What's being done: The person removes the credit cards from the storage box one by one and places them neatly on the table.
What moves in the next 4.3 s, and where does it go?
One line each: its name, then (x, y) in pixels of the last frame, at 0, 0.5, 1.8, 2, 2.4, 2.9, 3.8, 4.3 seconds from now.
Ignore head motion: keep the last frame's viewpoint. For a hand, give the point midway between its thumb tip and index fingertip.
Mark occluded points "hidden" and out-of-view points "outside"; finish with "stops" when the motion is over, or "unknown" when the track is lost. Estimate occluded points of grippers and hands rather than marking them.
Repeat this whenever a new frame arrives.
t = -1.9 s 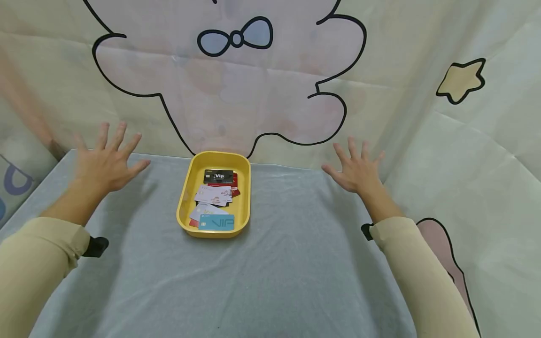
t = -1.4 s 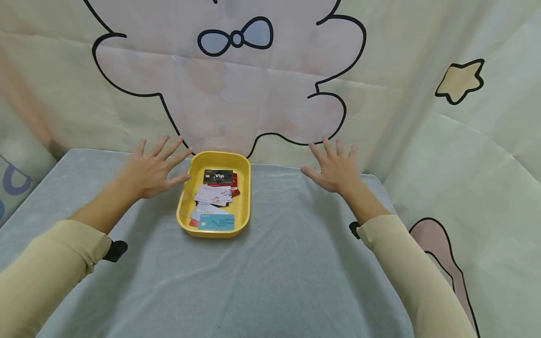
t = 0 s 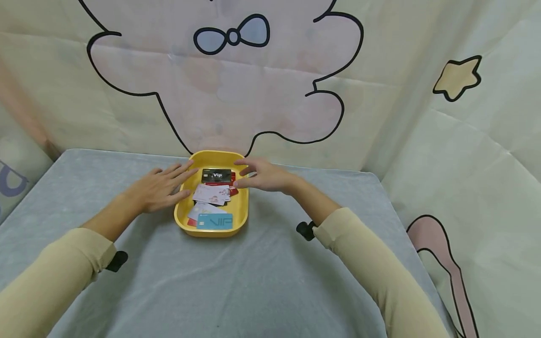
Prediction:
blue VIP card: (215, 222) (215, 222) (215, 222) (214, 220) (206, 219) (203, 218) stops
right hand: (235, 175) (221, 191) (208, 202) stops

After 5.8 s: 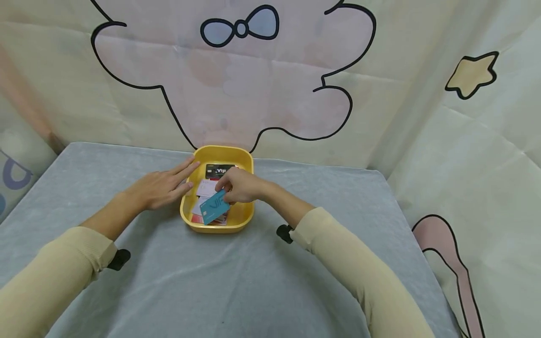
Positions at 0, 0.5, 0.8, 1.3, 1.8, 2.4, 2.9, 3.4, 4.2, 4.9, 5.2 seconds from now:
blue VIP card: (215, 207) (246, 175) (264, 159) (278, 164) (272, 174) (277, 178) (279, 178) (283, 178) stops
right hand: (222, 197) (256, 164) (276, 150) (290, 155) (285, 166) (292, 172) (292, 174) (287, 161) (248, 159) (231, 173) (227, 174)

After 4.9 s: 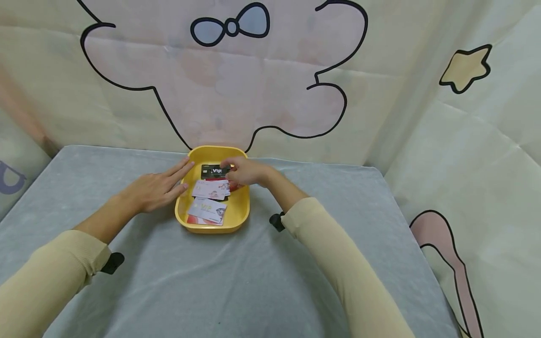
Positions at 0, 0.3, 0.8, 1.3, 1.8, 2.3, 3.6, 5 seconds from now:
pale pink patterned card: (211, 189) (211, 189) (211, 189) (208, 188) (206, 189) (206, 189) (202, 186) (279, 155)
right hand: (225, 173) (222, 174) (219, 178) (215, 178) (211, 178) (213, 176) (212, 171) (295, 148)

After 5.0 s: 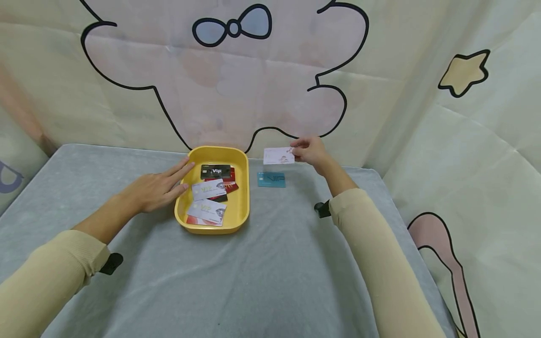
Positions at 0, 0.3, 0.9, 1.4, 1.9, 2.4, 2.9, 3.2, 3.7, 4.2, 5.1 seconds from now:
pale pink patterned card: (279, 156) (293, 167) (300, 176) (300, 180) stops
right hand: (295, 149) (308, 160) (315, 170) (317, 175) (316, 177) (316, 178) (317, 176) (311, 160) (276, 142) (242, 150) (218, 170)

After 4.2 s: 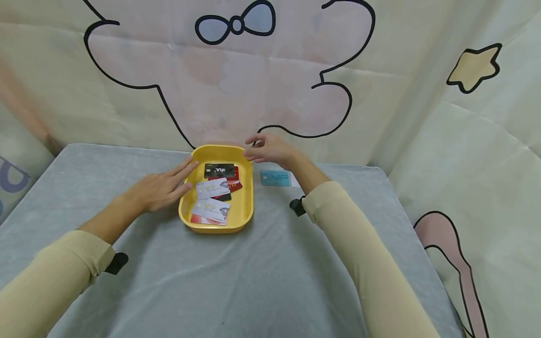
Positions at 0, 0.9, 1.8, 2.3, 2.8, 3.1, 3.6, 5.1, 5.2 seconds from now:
white card with diamond emblem: (213, 188) (213, 188) (211, 189) (211, 190) (210, 190) (209, 190) (207, 187) (237, 171) (243, 171)
right hand: (246, 149) (222, 169) (216, 177) (215, 176) (216, 178) (215, 175) (219, 174) (248, 163) (254, 163)

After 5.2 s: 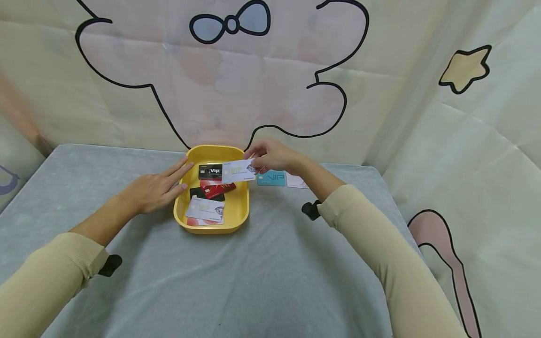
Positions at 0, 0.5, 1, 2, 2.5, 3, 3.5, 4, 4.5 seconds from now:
white card with diamond emblem: (238, 171) (261, 175) (270, 185) (271, 194) stops
right hand: (249, 163) (274, 168) (284, 178) (284, 191) (284, 191) (284, 181) (262, 164) (237, 173) (223, 186)

